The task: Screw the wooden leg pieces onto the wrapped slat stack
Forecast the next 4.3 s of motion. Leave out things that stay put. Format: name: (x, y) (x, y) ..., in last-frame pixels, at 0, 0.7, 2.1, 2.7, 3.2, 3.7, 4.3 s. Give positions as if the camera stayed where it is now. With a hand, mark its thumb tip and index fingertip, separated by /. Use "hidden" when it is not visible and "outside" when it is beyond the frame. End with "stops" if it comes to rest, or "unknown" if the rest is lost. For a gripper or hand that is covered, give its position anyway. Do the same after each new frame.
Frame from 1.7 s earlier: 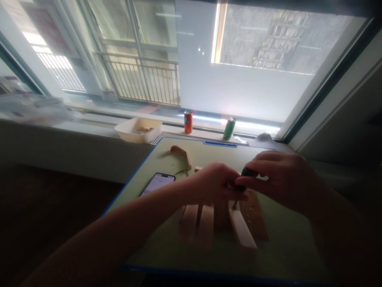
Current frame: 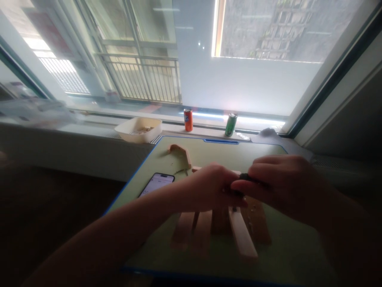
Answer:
black-handled screwdriver: (242, 180) (245, 192) hidden hidden hidden hidden hidden
wrapped slat stack with attached legs: (221, 218) (221, 218) (220, 200) stops
left hand: (249, 208)/(235, 201) (237, 201)/(250, 184) (225, 175)/(224, 158) (217, 177)/(220, 166) (212, 181)/(217, 170) (212, 181)/(217, 168) (212, 181)/(214, 170)
right hand: (242, 190)/(255, 189) (259, 186)/(244, 178) (245, 179)/(239, 177) (246, 177)/(240, 176) (246, 177)/(240, 178) stops

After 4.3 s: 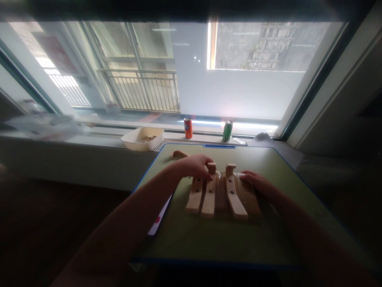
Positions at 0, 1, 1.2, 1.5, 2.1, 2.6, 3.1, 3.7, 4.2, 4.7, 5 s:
black-handled screwdriver: hidden hidden hidden (259, 180) (270, 215) (269, 202) (269, 191) (257, 177) stops
curved wooden leg piece: (179, 155) (181, 158) (187, 158) (201, 149) (249, 172) (270, 181) (262, 185) (253, 187) (253, 188) (253, 187) (253, 191)
left hand: (212, 181)/(214, 172) (190, 167)/(191, 164) (190, 160)/(190, 160) (206, 146)/(209, 145) (266, 224)/(269, 220) (254, 219)/(270, 217) (238, 210)/(243, 204) (241, 208)/(251, 198) (248, 212)/(251, 203) (246, 212)/(251, 206) (250, 199)/(253, 191)
right hand: (243, 176)/(239, 179) (240, 174)/(237, 179) (243, 171)/(237, 176) (254, 164)/(246, 168) (260, 180)/(244, 177) (267, 162)/(257, 159) (258, 165)/(255, 167) (246, 173)/(244, 171) stops

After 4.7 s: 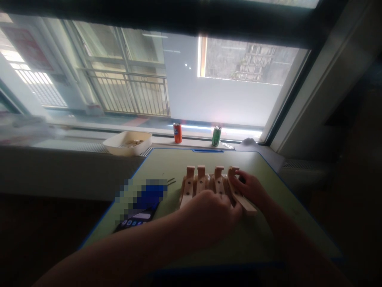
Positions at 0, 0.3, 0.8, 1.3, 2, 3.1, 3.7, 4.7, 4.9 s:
black-handled screwdriver: (242, 180) (241, 182) (242, 182) (242, 184) (248, 171) (256, 166) (259, 169) (248, 177) (250, 174)
small metal screw: (171, 179) (171, 179) (170, 182) hidden hidden (239, 156) (246, 163) (238, 171) (238, 169)
small metal screw: (172, 183) (172, 183) (172, 183) hidden hidden hidden (243, 170) hidden hidden
left hand: (231, 215)/(235, 209) (233, 201)/(236, 193) (170, 182)/(167, 175) (179, 184)/(179, 180) (219, 163)/(220, 163) (240, 160)/(241, 158) (237, 176)/(237, 174) (238, 174)/(237, 176) (239, 173)/(237, 174)
right hand: (232, 178)/(231, 176) (232, 180)/(230, 176) (232, 179)/(231, 176) (240, 174)/(235, 182) (234, 170)/(229, 173) (242, 158)/(240, 158) (250, 167)/(247, 166) (240, 177)/(235, 171) (241, 175)/(236, 170)

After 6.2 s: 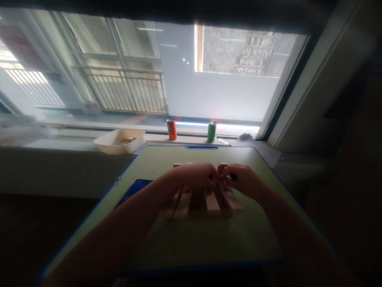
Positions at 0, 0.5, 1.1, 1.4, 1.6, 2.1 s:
left hand: (215, 187)/(221, 185) (216, 187)/(222, 184) (216, 187)/(220, 186) (217, 186)/(222, 185) (217, 186)/(221, 185) (212, 178)/(221, 180)

